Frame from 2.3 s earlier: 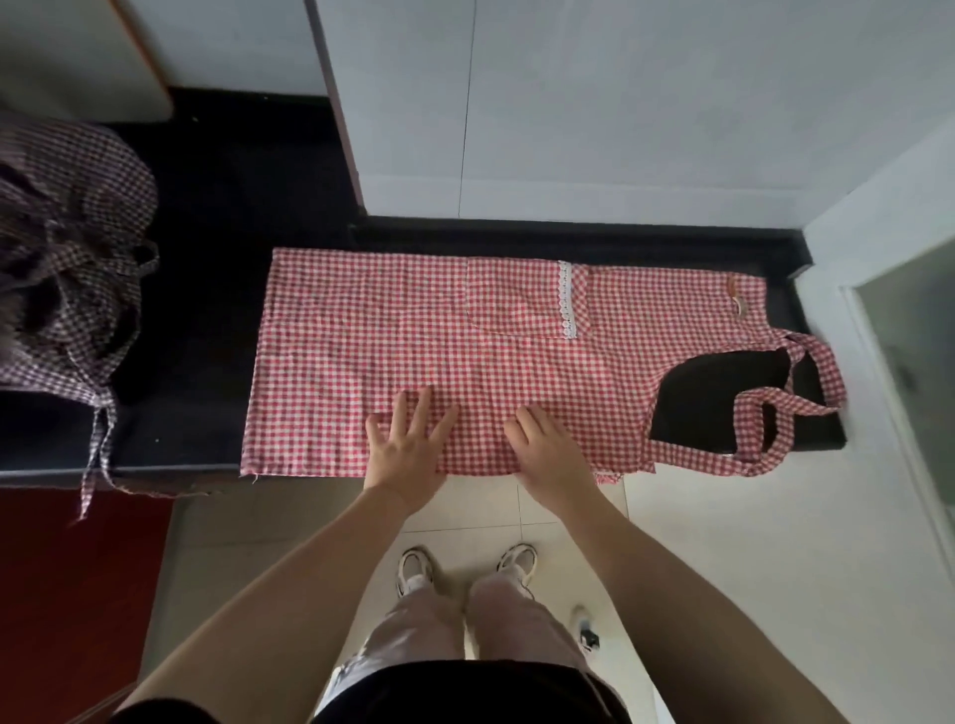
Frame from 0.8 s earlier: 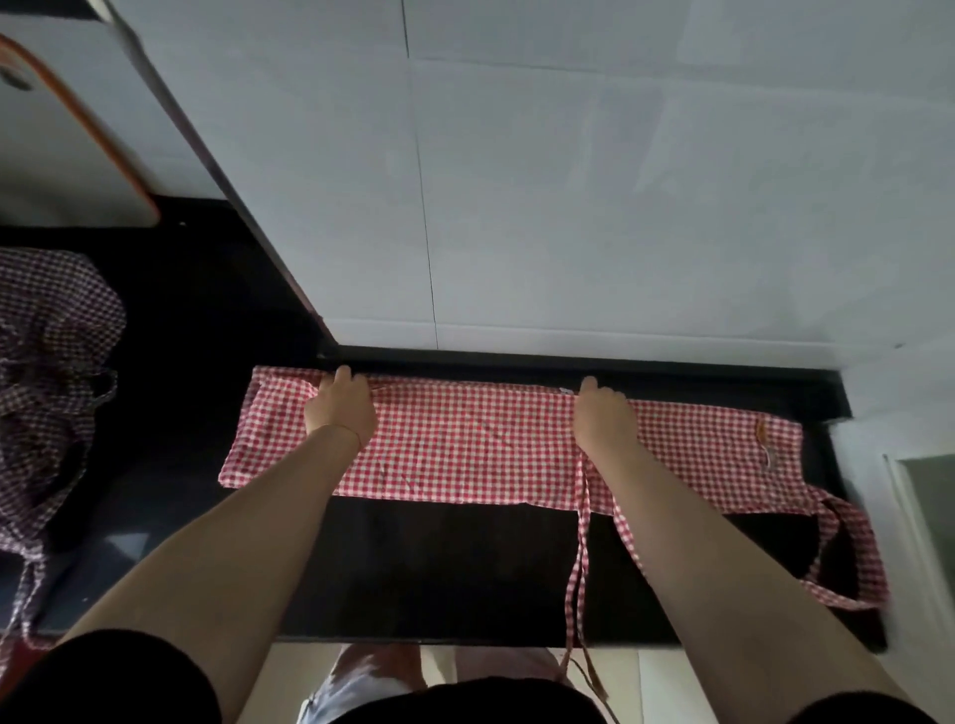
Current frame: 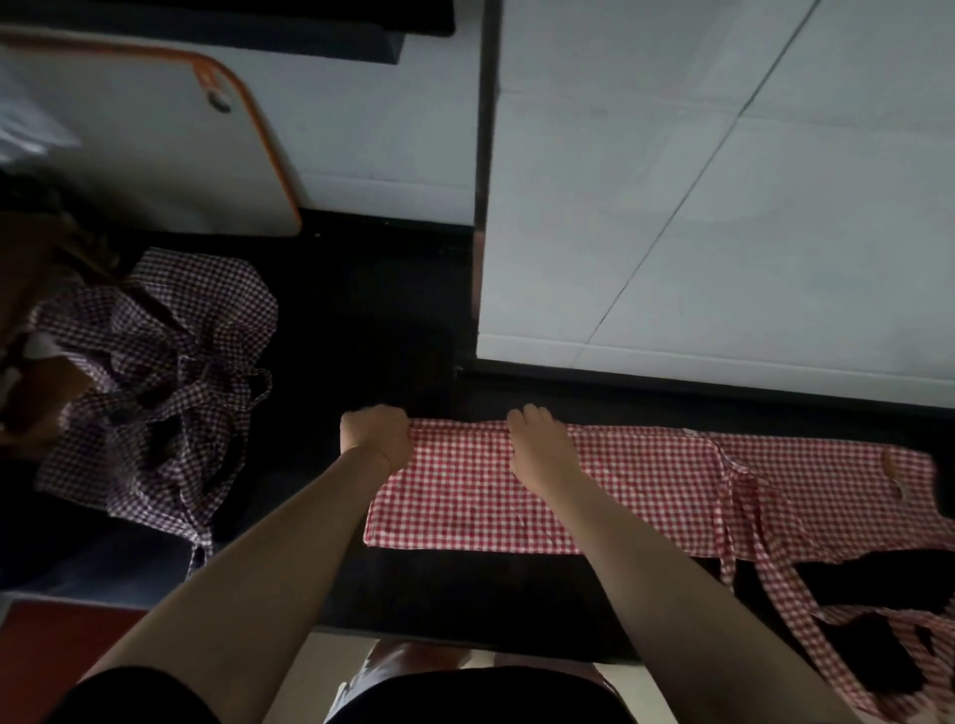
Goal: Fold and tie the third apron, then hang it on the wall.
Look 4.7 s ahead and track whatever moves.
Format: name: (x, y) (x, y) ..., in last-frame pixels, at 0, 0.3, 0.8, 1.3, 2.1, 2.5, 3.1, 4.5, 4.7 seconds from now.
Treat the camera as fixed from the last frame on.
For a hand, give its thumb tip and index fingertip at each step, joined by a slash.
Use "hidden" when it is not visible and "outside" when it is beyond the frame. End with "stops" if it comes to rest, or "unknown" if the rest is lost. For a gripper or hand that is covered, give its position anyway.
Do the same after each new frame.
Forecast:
red-and-white checkered apron: (657, 490) (647, 489) (667, 477) (671, 467) (648, 500) (663, 501) (666, 532) (592, 489) (589, 487)
left hand: (397, 432)/(393, 438) (439, 433)/(432, 424) (433, 426)/(433, 412) (436, 416)/(430, 411) (646, 472)/(648, 431) (681, 523)/(678, 439) (710, 490)/(644, 444) (672, 538)/(622, 462) (693, 498)/(606, 453)
right hand: (516, 446)/(507, 417) (515, 443)/(511, 417) (559, 437)/(560, 415) (568, 425)/(563, 414) (684, 485)/(708, 486) (775, 479)/(774, 486) (897, 407)/(915, 410) (940, 487)/(940, 479) (875, 471)/(884, 482)

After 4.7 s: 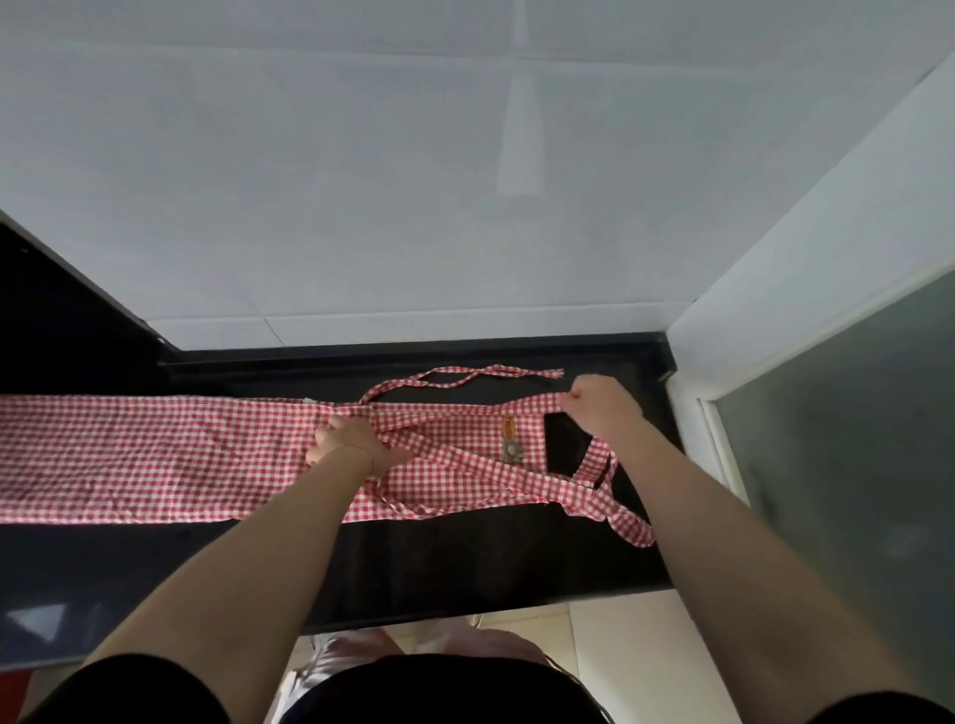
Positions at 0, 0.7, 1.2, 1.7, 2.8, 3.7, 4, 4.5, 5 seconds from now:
red-and-white checkered apron: (291, 458) (296, 458) (293, 459) (316, 454) (238, 454) (241, 454) (238, 456) (242, 454) (251, 452)
left hand: (416, 452)/(343, 425) (427, 469)/(346, 422) (426, 461)/(361, 408) (440, 448)/(390, 387) (380, 443)/(381, 445) (406, 420)/(394, 399) (390, 450)/(400, 441) (459, 422)/(454, 397) (413, 427)/(408, 394)
right hand: (562, 394)/(575, 404) (608, 422)/(613, 428) (498, 426)/(517, 375) (579, 440)/(645, 419) (480, 370)/(475, 373) (493, 400)/(503, 368) (485, 389)/(481, 397) (498, 390)/(502, 375) (469, 437)/(478, 400)

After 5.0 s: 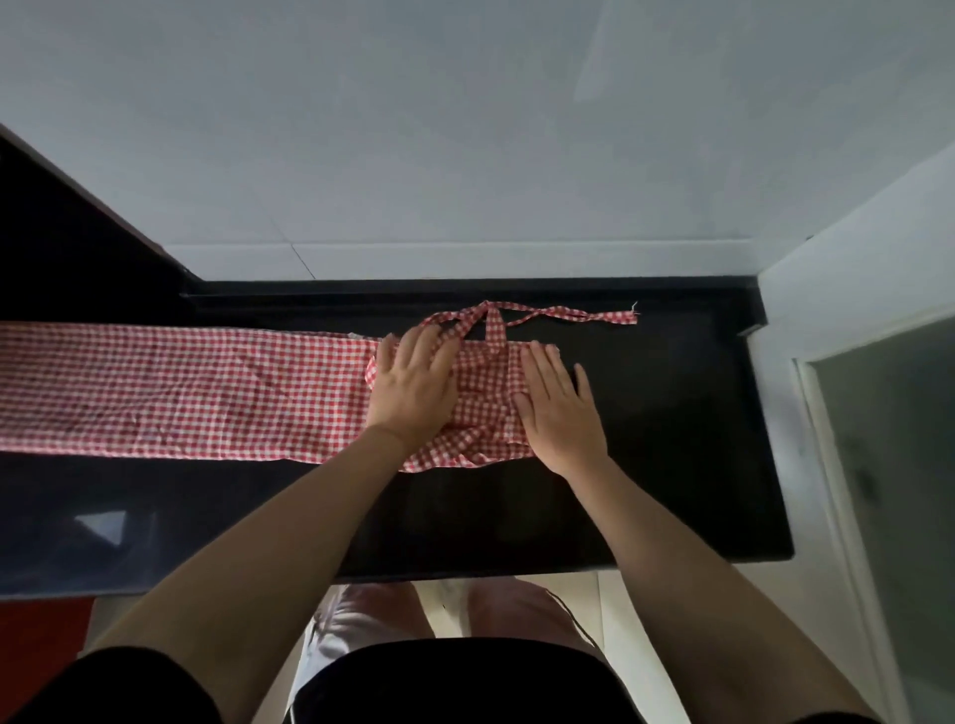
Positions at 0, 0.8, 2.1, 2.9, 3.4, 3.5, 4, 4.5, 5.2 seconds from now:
red-and-white checkered apron: (284, 397) (264, 393) (251, 395) (250, 390) (265, 391) (268, 393) (352, 391) (332, 389) (309, 374)
left hand: (458, 376)/(453, 339) (442, 360)/(419, 321) (366, 390)/(373, 387) (411, 413)/(423, 369) (428, 413)/(437, 367) (434, 412)/(441, 367) (309, 377)/(295, 328) (119, 418)/(46, 373) (179, 326)/(198, 329)
right hand: (520, 390)/(530, 348) (470, 305)/(455, 303) (424, 353)/(439, 369) (475, 406)/(502, 360) (539, 378)/(549, 381) (539, 384)/(542, 387) (436, 332)/(440, 310) (192, 437)/(218, 358) (129, 357)/(164, 345)

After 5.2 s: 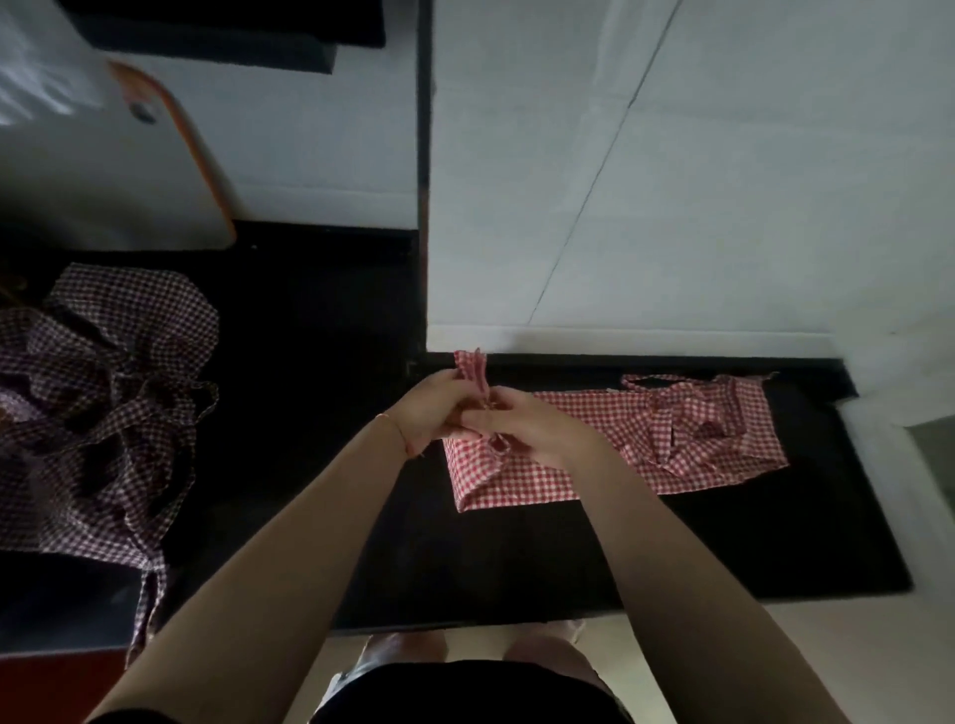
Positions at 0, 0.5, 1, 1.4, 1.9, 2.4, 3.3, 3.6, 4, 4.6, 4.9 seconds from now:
red-and-white checkered apron: (604, 430) (704, 435) (699, 431) (692, 431) (723, 434) (713, 436) (708, 438) (707, 439) (717, 451) (700, 455) (703, 466)
left hand: (481, 390)/(490, 393) (737, 356)/(745, 370) (724, 433)/(703, 392) (725, 450)/(692, 401) (674, 406)/(658, 388) (664, 469)/(623, 452) (605, 470)/(602, 449) (613, 444)/(594, 435) (682, 433)/(677, 398) (639, 432)/(606, 400) (619, 426)/(598, 430)
right hand: (462, 414)/(462, 405) (750, 403)/(728, 397) (765, 414)/(758, 421) (768, 402)/(776, 406) (776, 420)/(778, 408) (743, 454)/(752, 418) (738, 465)/(756, 429) (742, 464)/(758, 429) (711, 430)/(705, 412) (764, 450)/(795, 428) (779, 457)/(786, 460)

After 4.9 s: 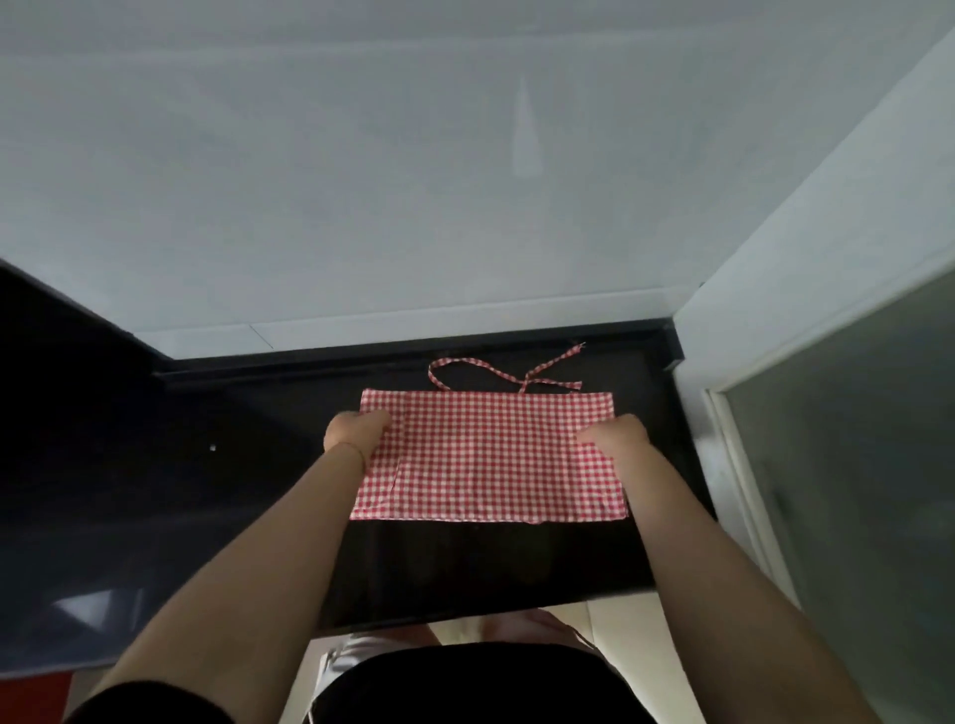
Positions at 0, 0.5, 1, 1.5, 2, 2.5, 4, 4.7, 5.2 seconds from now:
red-and-white checkered apron: (489, 455) (498, 348) (497, 420) (499, 410) (505, 415) (497, 418) (498, 428) (475, 422) (452, 418)
left hand: (388, 420)/(376, 425) (367, 349)/(379, 347) (398, 451)/(378, 430) (520, 442)/(526, 442) (495, 451)/(493, 402) (476, 445)/(458, 398) (514, 447)/(498, 396) (418, 421)/(393, 402) (382, 404)/(394, 428)
right hand: (577, 438)/(590, 440) (624, 350)/(618, 344) (612, 440)/(607, 424) (534, 430)/(527, 395) (546, 432)/(549, 445) (532, 565)/(542, 567) (597, 416)/(638, 401) (541, 363)/(546, 368) (384, 432)/(405, 398)

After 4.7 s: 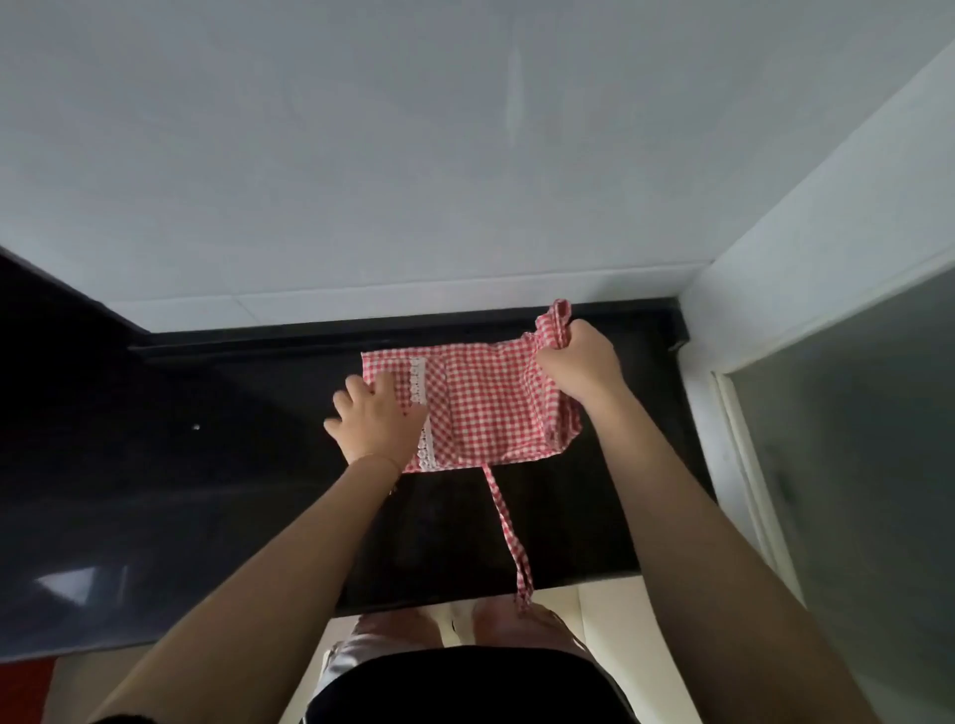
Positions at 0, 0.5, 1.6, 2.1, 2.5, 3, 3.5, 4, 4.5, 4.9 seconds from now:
red-and-white checkered apron: (475, 403) (450, 398) (462, 419) (451, 430) (449, 428) (456, 409) (458, 407) (458, 394) (458, 406) (462, 417)
left hand: (415, 401)/(388, 381) (377, 383)/(389, 408) (443, 462)/(433, 373) (444, 483)/(430, 384) (452, 492)/(419, 382) (426, 432)/(447, 399) (452, 474)/(449, 399) (418, 411)/(420, 414) (433, 390)/(414, 395) (474, 420)/(458, 378)
right hand: (544, 342)/(550, 348) (379, 412)/(400, 377) (569, 426)/(566, 419) (440, 423)/(464, 385) (473, 390)/(493, 364) (453, 474)/(458, 418) (456, 464)/(463, 440) (495, 418)/(494, 399) (484, 383)/(495, 393) (491, 398)/(514, 366)

